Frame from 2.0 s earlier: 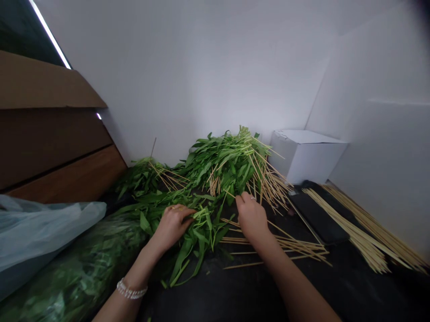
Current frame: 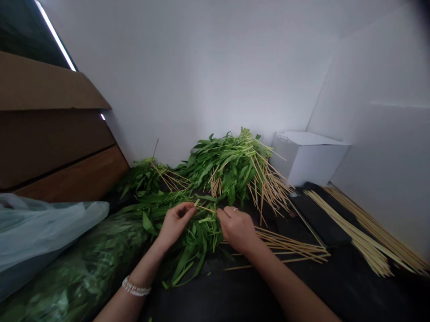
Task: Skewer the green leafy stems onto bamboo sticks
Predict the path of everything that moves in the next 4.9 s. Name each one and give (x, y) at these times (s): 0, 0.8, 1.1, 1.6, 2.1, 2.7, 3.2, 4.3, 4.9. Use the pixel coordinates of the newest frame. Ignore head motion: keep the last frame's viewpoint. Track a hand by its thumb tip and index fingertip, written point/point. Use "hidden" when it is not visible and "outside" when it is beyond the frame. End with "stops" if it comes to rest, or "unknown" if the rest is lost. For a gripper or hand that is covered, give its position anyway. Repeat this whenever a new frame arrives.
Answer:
bamboo skewer: (230, 217) (227, 218) (226, 218) (226, 219) (224, 223) (239, 211) (248, 210) (226, 218) (226, 219)
green leafy stem: (189, 228) (189, 228) (188, 228) (190, 228) (198, 234) (214, 219) (218, 221) (206, 231) (207, 230)
green leafy stem: hidden hidden hidden hidden hidden hidden (189, 233) (182, 225) (184, 225)
left hand: (197, 209)/(196, 207) (192, 205)/(196, 203) (193, 206)/(196, 203) (194, 207)/(198, 207) (201, 215)/(204, 216) (203, 217)/(208, 214) (203, 226)/(206, 226) (192, 206)/(192, 201) (194, 207)/(196, 203)
right hand: (221, 217)/(218, 215) (222, 217)/(214, 209) (222, 217)/(214, 209) (222, 220)/(214, 212) (219, 223)/(212, 216) (233, 208)/(227, 206) (239, 209)/(234, 202) (223, 219)/(214, 210) (223, 220)/(214, 212)

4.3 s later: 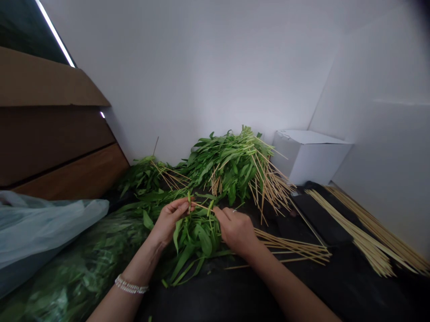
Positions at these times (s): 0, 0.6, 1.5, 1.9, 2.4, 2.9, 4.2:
bamboo skewer: (226, 216) (226, 217) (225, 219) (224, 221) (222, 223) (241, 206) (242, 207)
green leafy stem: (206, 230) (207, 229) (206, 231) (206, 233) (206, 236) (217, 216) (217, 216)
green leafy stem: (181, 224) (184, 224) (185, 226) (186, 229) (192, 237) (205, 216) (206, 214)
left hand: (192, 204)/(192, 200) (194, 205)/(196, 201) (196, 207)/(196, 209) (198, 209)/(199, 213) (204, 217)/(203, 220) (195, 209)/(199, 214) (193, 215)/(195, 214)
right hand: (223, 218)/(214, 209) (223, 219)/(214, 211) (222, 222)/(213, 212) (221, 222)/(212, 215) (218, 224)/(209, 218) (236, 206)/(228, 199) (235, 206)/(228, 198)

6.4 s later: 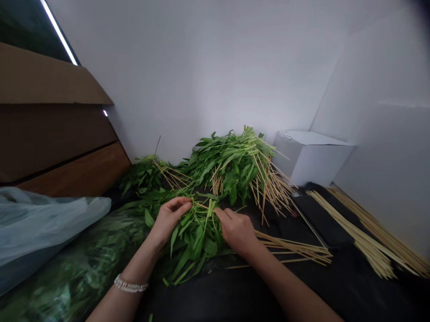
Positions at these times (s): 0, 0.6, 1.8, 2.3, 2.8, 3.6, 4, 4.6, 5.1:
bamboo skewer: (227, 216) (224, 220) (241, 206) (252, 202) (241, 208) (227, 217) stops
green leafy stem: (179, 227) (176, 231) (198, 222) (213, 208) (202, 219) hidden hidden hidden hidden
left hand: (193, 204)/(191, 202) (194, 210)/(191, 208) (195, 206)/(195, 222) (197, 218)/(199, 217) (193, 208)/(192, 205) (194, 204)/(194, 200) (193, 204)/(191, 202) stops
right hand: (223, 219)/(214, 211) (223, 222)/(211, 214) (237, 205)/(229, 199) (245, 200)/(239, 193) (234, 207)/(227, 201) (224, 217)/(215, 210) stops

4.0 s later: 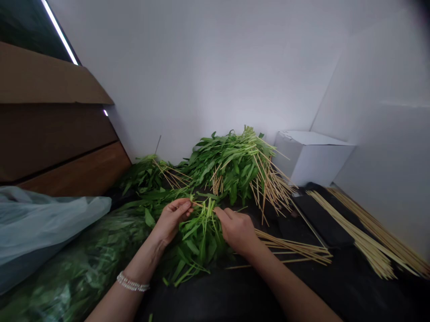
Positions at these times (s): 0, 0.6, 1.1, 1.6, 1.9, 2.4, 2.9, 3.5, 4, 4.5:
bamboo skewer: (226, 216) (226, 217) (225, 217) (225, 217) (223, 219) (232, 212) (251, 210) (229, 214) (226, 216) (225, 215)
green leafy stem: (183, 225) (183, 226) (183, 226) (183, 227) (186, 230) (194, 226) (205, 226) hidden hidden hidden
green leafy stem: hidden hidden hidden hidden hidden hidden (189, 232) (182, 224) stops
left hand: (193, 204)/(191, 201) (194, 205)/(191, 203) (194, 205)/(190, 201) (194, 206)/(191, 203) (196, 210)/(194, 208) (193, 201)/(200, 206) (203, 229)/(204, 231) (188, 206)/(191, 206) (190, 202)/(191, 197) (192, 205)/(190, 202)
right hand: (223, 217)/(215, 210) (223, 219)/(214, 211) (223, 220)/(214, 210) (223, 221)/(214, 212) (222, 222)/(213, 213) (229, 212)/(221, 207) (243, 207)/(236, 201) (225, 217)/(218, 212) (224, 220)/(217, 216) (223, 219)/(215, 211)

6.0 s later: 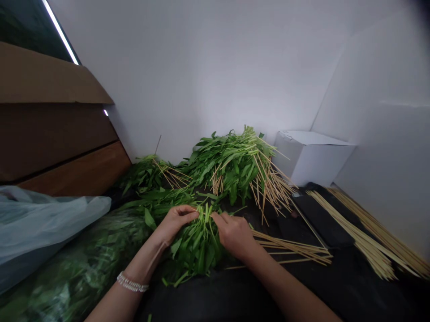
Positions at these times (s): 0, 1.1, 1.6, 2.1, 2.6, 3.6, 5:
bamboo skewer: (222, 220) (237, 215) (231, 215) (231, 214) (229, 214) stops
green leafy stem: (184, 233) (193, 231) hidden hidden hidden hidden hidden
green leafy stem: hidden hidden hidden (185, 225) (185, 212) hidden (183, 223)
left hand: (200, 214)/(196, 213) (205, 216)/(205, 216) unknown
right hand: (221, 224)/(212, 215) (231, 215)/(225, 213) (225, 217)/(220, 215) (225, 217)/(220, 216) (225, 214)/(222, 218) (224, 215)/(221, 218) (224, 219)/(217, 213)

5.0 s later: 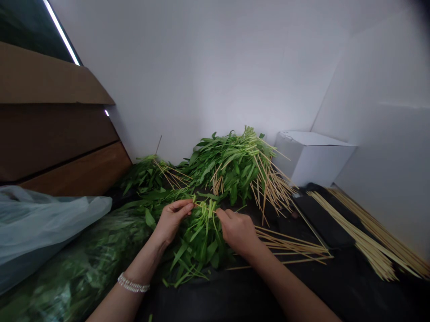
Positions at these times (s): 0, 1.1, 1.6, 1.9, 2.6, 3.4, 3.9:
bamboo skewer: (227, 216) (226, 217) (225, 218) (224, 218) (202, 204) (226, 176) (191, 217)
green leafy stem: (184, 224) (185, 227) (186, 228) (188, 229) (170, 219) (192, 159) (144, 213)
left hand: (194, 205)/(193, 202) (196, 207)/(194, 204) (198, 210)/(197, 209) (199, 210)/(197, 209) (184, 201)/(183, 194) (202, 216)/(209, 216) (200, 210)/(200, 211)
right hand: (225, 219)/(217, 213) (224, 220)/(216, 214) (223, 222)/(215, 215) (223, 221)/(215, 215) (222, 214)/(219, 208) (237, 200)/(232, 199) (209, 227)/(206, 230)

